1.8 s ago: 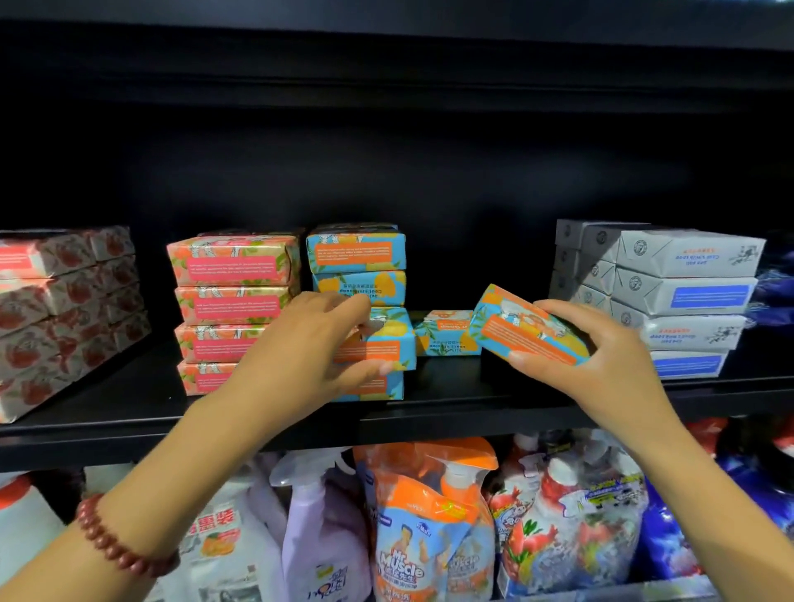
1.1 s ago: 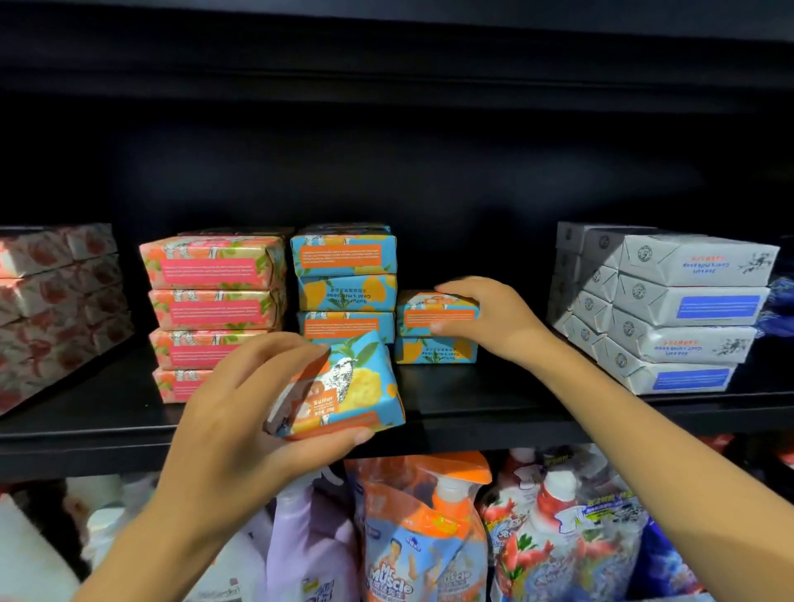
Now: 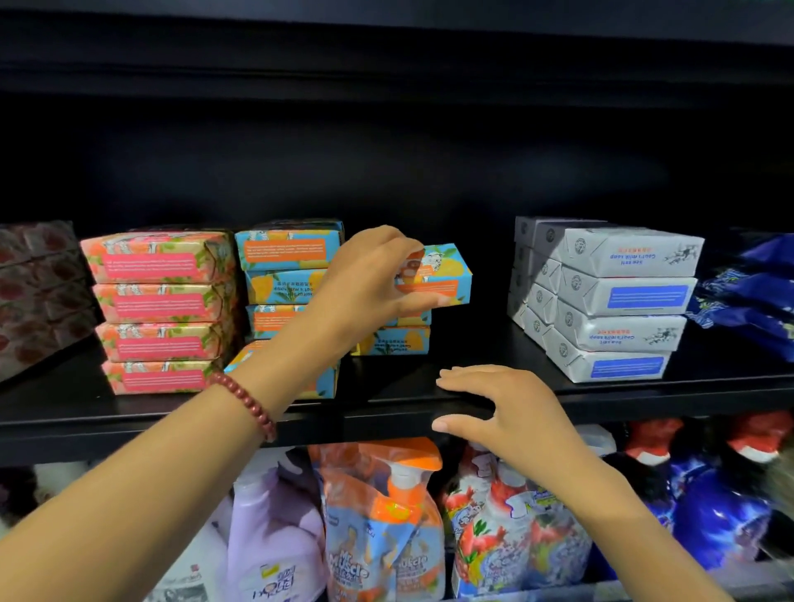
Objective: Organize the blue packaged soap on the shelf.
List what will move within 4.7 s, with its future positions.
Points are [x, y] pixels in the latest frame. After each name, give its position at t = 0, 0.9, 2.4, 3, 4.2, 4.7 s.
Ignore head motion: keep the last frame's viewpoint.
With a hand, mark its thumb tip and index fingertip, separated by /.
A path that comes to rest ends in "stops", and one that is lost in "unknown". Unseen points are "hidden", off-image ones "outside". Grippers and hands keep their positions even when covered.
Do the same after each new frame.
blue and orange soap box: [431, 276] [415, 276] [371, 274] stops
blue and orange soap box: [298, 376] [298, 376] [286, 381] [362, 358] [388, 241] [388, 238]
blue and orange soap box: [288, 247] [288, 247] [288, 247] [310, 246] [354, 371] [373, 367]
left hand: [447, 295]/[423, 242] [385, 300]/[394, 254] [231, 429]/[213, 417] [328, 252]/[313, 196] [350, 381]/[345, 342] [370, 375]/[363, 339]
right hand: [427, 419]/[426, 368] [428, 420]/[427, 368] [277, 401]/[305, 334] [342, 392]/[379, 327] [375, 241]/[386, 230] [392, 250]/[410, 220]

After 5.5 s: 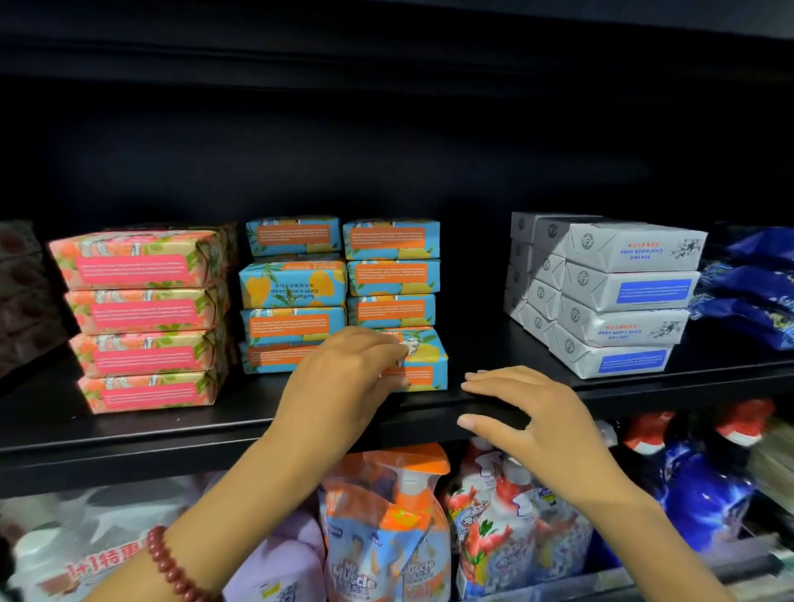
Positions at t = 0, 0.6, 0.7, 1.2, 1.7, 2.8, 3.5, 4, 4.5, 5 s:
blue and orange soap box: [413, 360] [414, 347] [414, 348] [390, 360] stops
blue and orange soap box: [293, 283] [293, 283] [293, 283] [293, 283] [281, 283] [427, 319] [430, 318] [386, 315] [397, 325] [397, 325]
blue and orange soap box: [293, 324] [293, 324] [293, 324] [293, 324] [293, 324] [316, 316] [308, 318] [276, 328] [384, 266] [413, 284]
left hand: [399, 395]/[397, 364] [411, 347]/[408, 321] [408, 349]/[403, 325] [303, 419]/[291, 412] [295, 426]/[289, 413] [321, 349]/[310, 295] [301, 346]/[281, 298] [280, 348]/[253, 303] [379, 293]/[361, 250] [398, 306]/[387, 266]
right hand: [452, 423]/[455, 383] [461, 418]/[453, 382] [456, 420]/[453, 384] [323, 306]/[331, 250] [275, 293]/[288, 257] [397, 367]/[425, 293] [408, 354]/[424, 289] [375, 339]/[379, 287] [429, 370]/[441, 326] [445, 417]/[440, 364]

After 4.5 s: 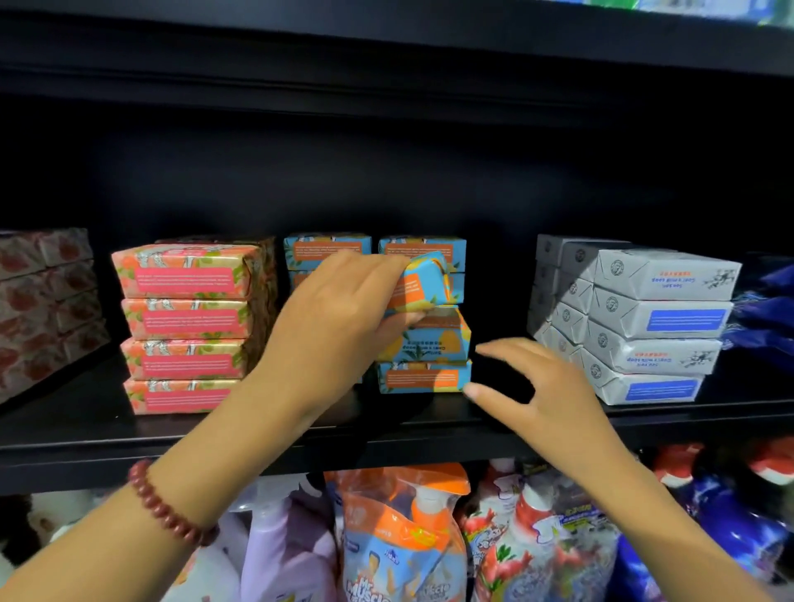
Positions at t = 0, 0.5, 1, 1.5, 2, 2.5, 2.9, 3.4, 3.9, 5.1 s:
blue and orange soap box: [417, 285] [442, 303] [441, 299] [426, 300] stops
blue and orange soap box: [314, 373] [314, 373] [314, 373] [314, 373] [286, 374] [284, 380] [414, 361] [493, 350] [492, 334] [419, 263]
blue and orange soap box: [326, 249] [326, 249] [326, 249] [326, 249] [326, 249] [326, 249] [326, 249] [345, 250] [343, 234] [407, 404]
left hand: [411, 311]/[394, 269] [426, 324]/[417, 285] [426, 318]/[417, 284] [295, 441]/[271, 422] [279, 452]/[266, 424] [282, 447]/[268, 422] [338, 356]/[330, 324] [351, 272]/[328, 214] [346, 256]/[315, 226] [419, 420]/[392, 370]
right hand: [456, 388]/[467, 346] [470, 436]/[465, 383] [471, 435]/[466, 381] [360, 367]/[359, 338] [295, 383]/[302, 350] [268, 405]/[300, 336] [374, 402]/[415, 318] [453, 391]/[482, 310] [466, 371]/[490, 286] [407, 269]/[407, 238]

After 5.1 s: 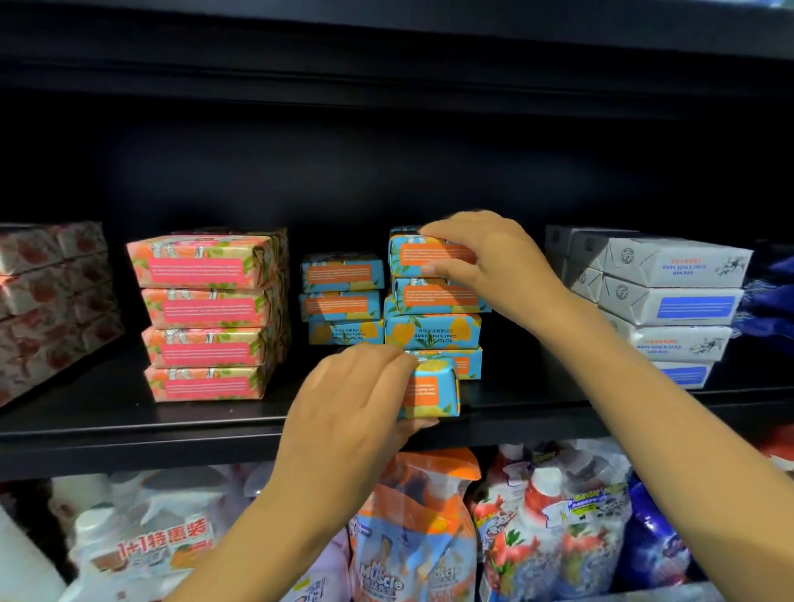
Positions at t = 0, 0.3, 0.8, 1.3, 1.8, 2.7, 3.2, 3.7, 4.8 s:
blue and orange soap box: [424, 389] [461, 392] [459, 384] [456, 369] [442, 371] stops
blue and orange soap box: [342, 273] [342, 273] [342, 273] [342, 273] [342, 273] [326, 274] [316, 280] [459, 299] [475, 311]
blue and orange soap box: [340, 305] [340, 305] [340, 305] [340, 305] [340, 305] [340, 305] [340, 305] [340, 305] [344, 337]
left hand: [434, 405]/[407, 357] [462, 421]/[446, 375] [436, 406]/[430, 374] [434, 402]/[427, 369] [421, 384]/[398, 350] [341, 431]/[325, 410] [342, 433]/[325, 414] [367, 347]/[356, 300] [352, 356]/[327, 334]
right hand: [419, 259]/[419, 228] [502, 351]/[505, 333] [512, 420]/[502, 384] [517, 422]/[501, 377] [501, 404]/[505, 367] [341, 293]/[334, 253] [334, 311]/[328, 268] [471, 324]/[476, 280] [489, 332]/[493, 292]

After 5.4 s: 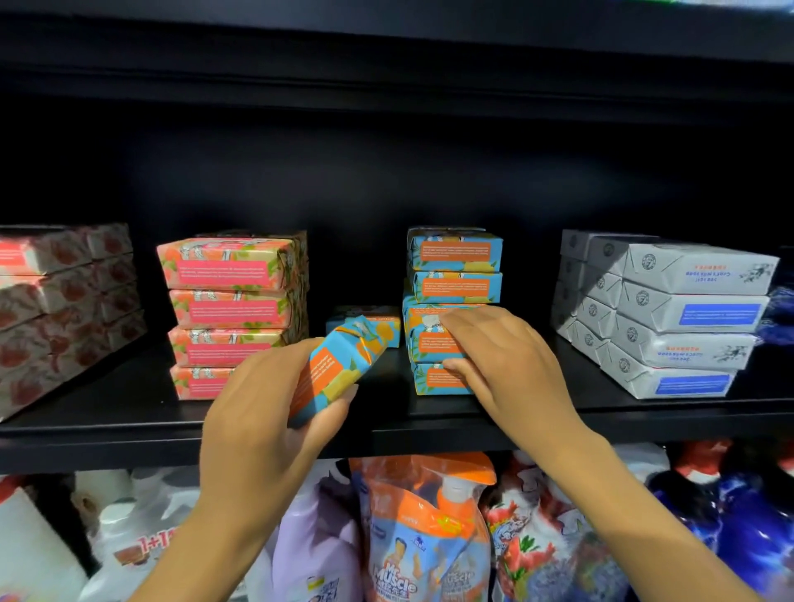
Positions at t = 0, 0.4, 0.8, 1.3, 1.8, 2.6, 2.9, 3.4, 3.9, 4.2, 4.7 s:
blue and orange soap box: [435, 333] [465, 344] stops
blue and orange soap box: [337, 366] [435, 288] [488, 307] [474, 300] stops
blue and orange soap box: [372, 323] [372, 323] [372, 323] [375, 327] [378, 330] [378, 374] [374, 382] [468, 258] [485, 264] [476, 263] [474, 265]
left hand: [347, 386]/[322, 351] [435, 317]/[417, 266] [488, 339]/[475, 297] [467, 300]/[453, 267] [388, 336]/[379, 307] [397, 392]/[368, 331] [389, 414]/[351, 360] [496, 285]/[455, 237] [493, 274]/[469, 241] [479, 267]/[463, 237] [585, 393]/[562, 370]
right hand: [448, 364]/[448, 320] [496, 406]/[507, 345] [504, 432]/[507, 396] [497, 442]/[506, 393] [461, 445]/[464, 418] [458, 444]/[467, 419] [463, 442]/[466, 418] [513, 441]/[504, 402] [521, 438]/[506, 397] [519, 436]/[506, 396] [687, 317]/[682, 297]

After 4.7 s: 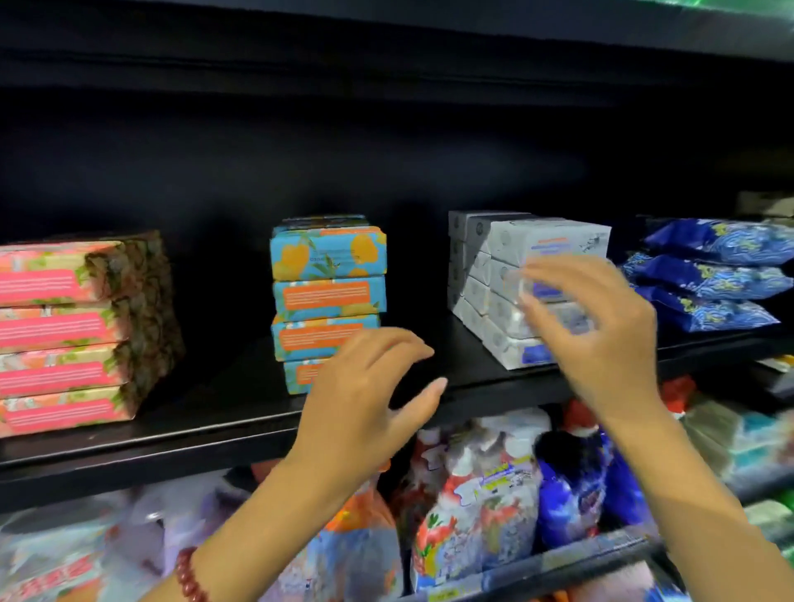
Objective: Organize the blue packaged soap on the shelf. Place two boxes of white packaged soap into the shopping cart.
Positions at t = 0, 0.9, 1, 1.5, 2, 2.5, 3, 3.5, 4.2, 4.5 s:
white goat soap box: [551, 241] [567, 257] [565, 277] [559, 328] [565, 331] [559, 332] [519, 359] [470, 363] [443, 324] [451, 320]
left hand: [438, 372]/[423, 351] [501, 356]/[476, 357] [501, 298]/[484, 329] [553, 344]/[508, 319] [526, 302]/[494, 314] [558, 357]/[512, 306] [526, 385]/[468, 323] [463, 375]/[435, 359] [409, 332]/[417, 330] [483, 363]/[463, 361]
right hand: [523, 289]/[522, 271] [582, 272]/[585, 235] [584, 285]/[589, 251] [596, 345]/[586, 263] [583, 333]/[588, 308] [577, 353]/[563, 258] [533, 364]/[526, 331] [530, 392]/[517, 378] [529, 400]/[515, 380] [571, 305]/[576, 255]

